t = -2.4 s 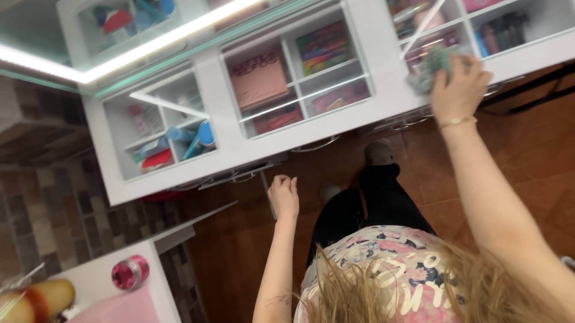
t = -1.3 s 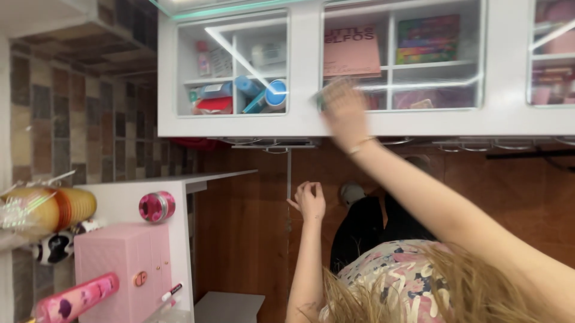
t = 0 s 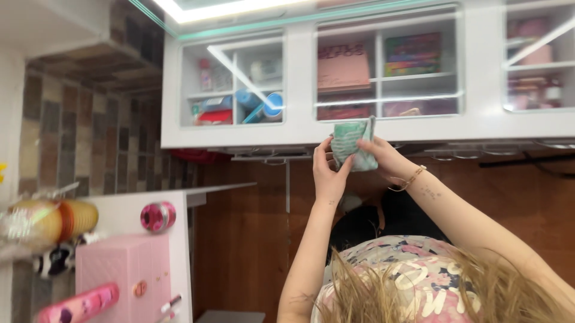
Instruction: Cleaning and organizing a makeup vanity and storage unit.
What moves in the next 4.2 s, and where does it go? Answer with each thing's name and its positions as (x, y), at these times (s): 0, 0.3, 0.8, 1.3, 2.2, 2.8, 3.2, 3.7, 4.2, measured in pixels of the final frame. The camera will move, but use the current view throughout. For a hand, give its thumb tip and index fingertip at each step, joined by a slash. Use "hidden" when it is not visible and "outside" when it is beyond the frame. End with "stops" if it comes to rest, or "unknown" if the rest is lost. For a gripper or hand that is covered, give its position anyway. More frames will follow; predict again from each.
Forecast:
green and white striped cloth: (354, 144) (401, 145) (484, 132) outside outside outside outside outside outside
left hand: (353, 157)/(332, 137) (391, 150)/(387, 125) (485, 132)/(452, 111) (572, 159)/(556, 137) outside outside outside outside outside
right hand: (365, 135)/(349, 136) (415, 139)/(397, 134) (528, 134)/(499, 118) outside outside outside outside outside outside

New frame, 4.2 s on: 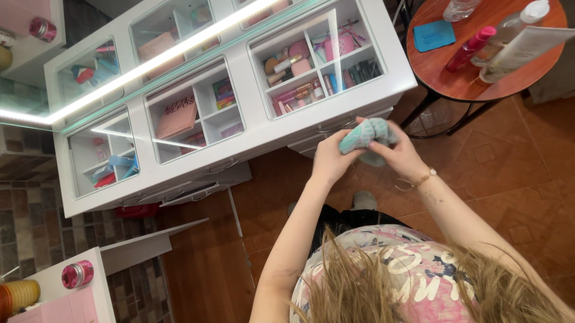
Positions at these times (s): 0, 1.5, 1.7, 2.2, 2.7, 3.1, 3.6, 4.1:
green and white striped cloth: (368, 137) (200, 157) (168, 173) (107, 195) (102, 203) (157, 176) (242, 135) (386, 92)
left hand: (365, 154)/(353, 131) (201, 209)/(205, 208) (181, 225)/(186, 223) (165, 245)/(170, 242) (167, 243)/(171, 240) (174, 215)/(178, 214) (203, 179)/(208, 180) (260, 140)/(263, 141)
right hand: (370, 146)/(366, 122) (191, 166)/(185, 151) (160, 184)/(154, 170) (113, 209)/(104, 196) (100, 217)/(87, 209) (161, 178)/(150, 166) (241, 144)/(237, 128) (370, 98)/(379, 80)

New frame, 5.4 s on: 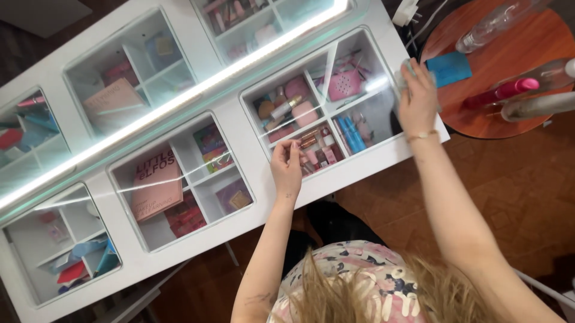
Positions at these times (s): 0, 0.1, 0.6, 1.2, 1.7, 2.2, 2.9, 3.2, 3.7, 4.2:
green and white striped cloth: (419, 83) (387, 82) (369, 53) (305, 69) (354, 60) (438, 92) (315, 155) (331, 171) (201, 194) (245, 147)
left hand: (294, 144)/(299, 144) (294, 144)/(299, 145) (287, 143)/(292, 144) (262, 150)/(268, 151) (254, 152)/(260, 152) (267, 150)/(272, 151) (261, 156)/(266, 157) (216, 170)/(223, 170) (170, 203)/(177, 204) (162, 205)/(168, 205)
right hand: (398, 86)/(389, 73) (372, 91)/(364, 79) (356, 66)/(355, 53) (298, 81)/(300, 72) (334, 83)/(340, 64) (417, 105)/(421, 88) (319, 170)/(321, 163) (318, 175)/(319, 173) (201, 200)/(195, 191) (241, 157)/(246, 144)

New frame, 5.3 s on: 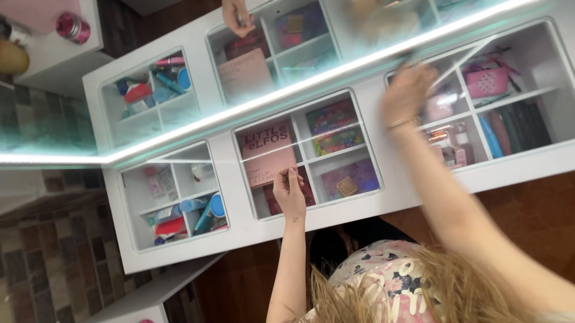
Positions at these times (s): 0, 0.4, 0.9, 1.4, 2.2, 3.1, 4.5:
green and white striped cloth: (414, 74) (349, 114) (286, 175) (303, 155) (503, 157) (440, 203) (429, 149)
left hand: (291, 170)/(296, 170) (285, 171)/(290, 171) (269, 178)/(274, 178) (240, 197)/(245, 197) (259, 205)/(264, 205) (394, 191)/(384, 157) (335, 229)/(335, 236)
right hand: (387, 85)/(399, 69) (343, 126)/(336, 106) (288, 183)/(280, 172) (303, 162)/(299, 147) (491, 164)/(501, 149) (441, 207)/(431, 200) (417, 157)/(426, 138)

